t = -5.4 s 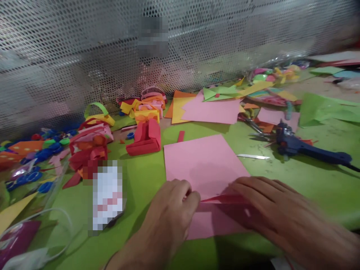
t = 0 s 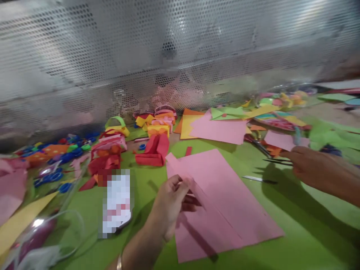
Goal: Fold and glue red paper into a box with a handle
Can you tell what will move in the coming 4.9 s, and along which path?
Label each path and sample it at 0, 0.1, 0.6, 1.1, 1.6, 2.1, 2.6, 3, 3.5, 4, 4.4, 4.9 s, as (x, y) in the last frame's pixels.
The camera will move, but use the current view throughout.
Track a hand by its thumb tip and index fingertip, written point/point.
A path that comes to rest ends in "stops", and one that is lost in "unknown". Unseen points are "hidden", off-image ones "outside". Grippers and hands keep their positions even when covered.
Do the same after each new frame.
folded pink paper strip: (204, 198) (201, 196) (182, 178) (182, 173) (173, 173) (170, 174) (171, 174) (170, 174) (170, 174) (171, 176) stops
small metal thread snips: (283, 160) (272, 159) (206, 182) (211, 175) (201, 181) (201, 182) stops
left hand: (197, 176)/(193, 186) (195, 175)/(191, 184) (174, 166)/(177, 170) (199, 181)/(194, 188) (193, 179)/(188, 174) (196, 178)/(192, 177) (196, 179)/(192, 178) (195, 179)/(192, 180) (194, 179)/(193, 183) (198, 181)/(198, 185) (199, 183)/(198, 190) (190, 175)/(188, 181)
right hand: (292, 158)/(286, 164) (277, 158)/(284, 168) (195, 202)/(205, 197) (197, 189)/(203, 191) (196, 188)/(188, 182) (196, 188)/(190, 190) (195, 190)/(189, 191) (195, 191)/(187, 191) (195, 191)/(186, 191) (196, 189)/(188, 193) (197, 190)/(191, 197) (196, 191)/(187, 189)

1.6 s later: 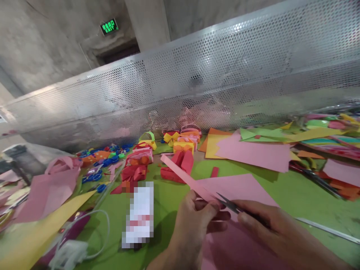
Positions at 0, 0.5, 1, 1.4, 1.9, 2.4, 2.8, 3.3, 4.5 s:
left hand: (224, 201)/(217, 195) (228, 199)/(222, 198) (229, 200)/(222, 200) (228, 200)/(223, 202) (227, 200)/(224, 206) (232, 203)/(231, 210) (234, 206)/(231, 216) (221, 194)/(218, 202) (226, 198)/(222, 205)
right hand: (228, 212)/(216, 205) (229, 213)/(219, 215) (227, 215)/(218, 216) (227, 216)/(215, 215) (227, 216)/(215, 214) (228, 214)/(217, 218) (230, 216)/(220, 223) (228, 216)/(216, 212) (229, 218)/(222, 225)

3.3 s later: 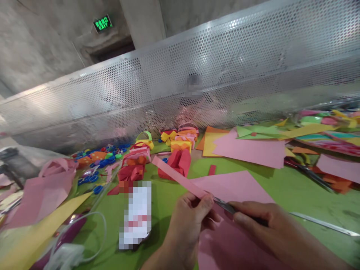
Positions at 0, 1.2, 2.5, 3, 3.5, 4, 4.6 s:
folded pink paper strip: (198, 192) (199, 192) (204, 199) (211, 200) (213, 203) (214, 202) (216, 205)
left hand: (218, 193)/(215, 200) (223, 196)/(219, 203) (235, 209)/(231, 219) (215, 192)/(212, 197) (219, 196)/(216, 201) (223, 198)/(219, 205) (225, 200)/(221, 208)
right hand: (225, 214)/(213, 211) (227, 216)/(220, 223) (226, 216)/(218, 219) (227, 213)/(216, 216) (226, 215)/(215, 215) (226, 216)/(214, 210) (226, 216)/(214, 214)

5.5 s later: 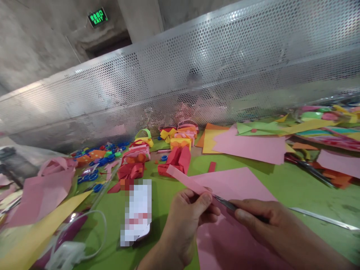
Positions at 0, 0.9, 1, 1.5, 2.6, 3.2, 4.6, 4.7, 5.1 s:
folded pink paper strip: (217, 203) (221, 208) (221, 208) (222, 209) (231, 219) (232, 219) (237, 226) (237, 226) (239, 230)
left hand: (217, 192)/(213, 194) (224, 196)/(220, 203) (224, 196)/(220, 202) (225, 197)/(219, 204) (236, 206)/(228, 213) (220, 190)/(213, 198) (226, 197)/(223, 204) (229, 200)/(226, 208) (233, 203)/(229, 209)
right hand: (227, 210)/(215, 209) (226, 215)/(213, 210) (227, 211)/(215, 210) (227, 212)/(217, 214) (226, 214)/(225, 230) (227, 215)/(213, 206) stops

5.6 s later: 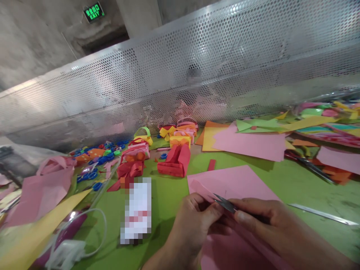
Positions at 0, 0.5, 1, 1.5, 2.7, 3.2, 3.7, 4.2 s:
folded pink paper strip: (238, 227) (237, 224) (239, 229) (241, 229) (240, 231) (240, 230) (243, 234) (242, 233)
left hand: (234, 202)/(230, 207) (223, 192)/(221, 206) (228, 198)/(224, 204) (229, 197)/(227, 208) (217, 189)/(215, 200) (218, 189)/(216, 199) (225, 194)/(222, 205) (215, 185)/(210, 194)
right hand: (226, 211)/(213, 208) (225, 213)/(213, 209) (224, 213)/(209, 200) (225, 212)/(212, 209) (224, 213)/(212, 207) (225, 213)/(213, 208) (225, 211)/(213, 207) (225, 212)/(211, 205)

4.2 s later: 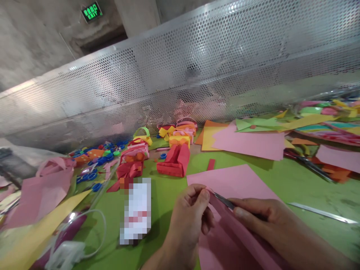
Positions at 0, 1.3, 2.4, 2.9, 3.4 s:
folded pink paper strip: (242, 233) (253, 226) (264, 225) (249, 205) (235, 197)
small metal thread snips: (229, 204) (278, 171) stops
left hand: (215, 185)/(210, 194) (220, 192)/(213, 192) (223, 222)/(214, 219) (217, 216)/(216, 211) (196, 204)/(202, 207)
right hand: (225, 212)/(211, 205) (231, 188)/(247, 196) (312, 217)/outside (274, 178)/(293, 193) unknown

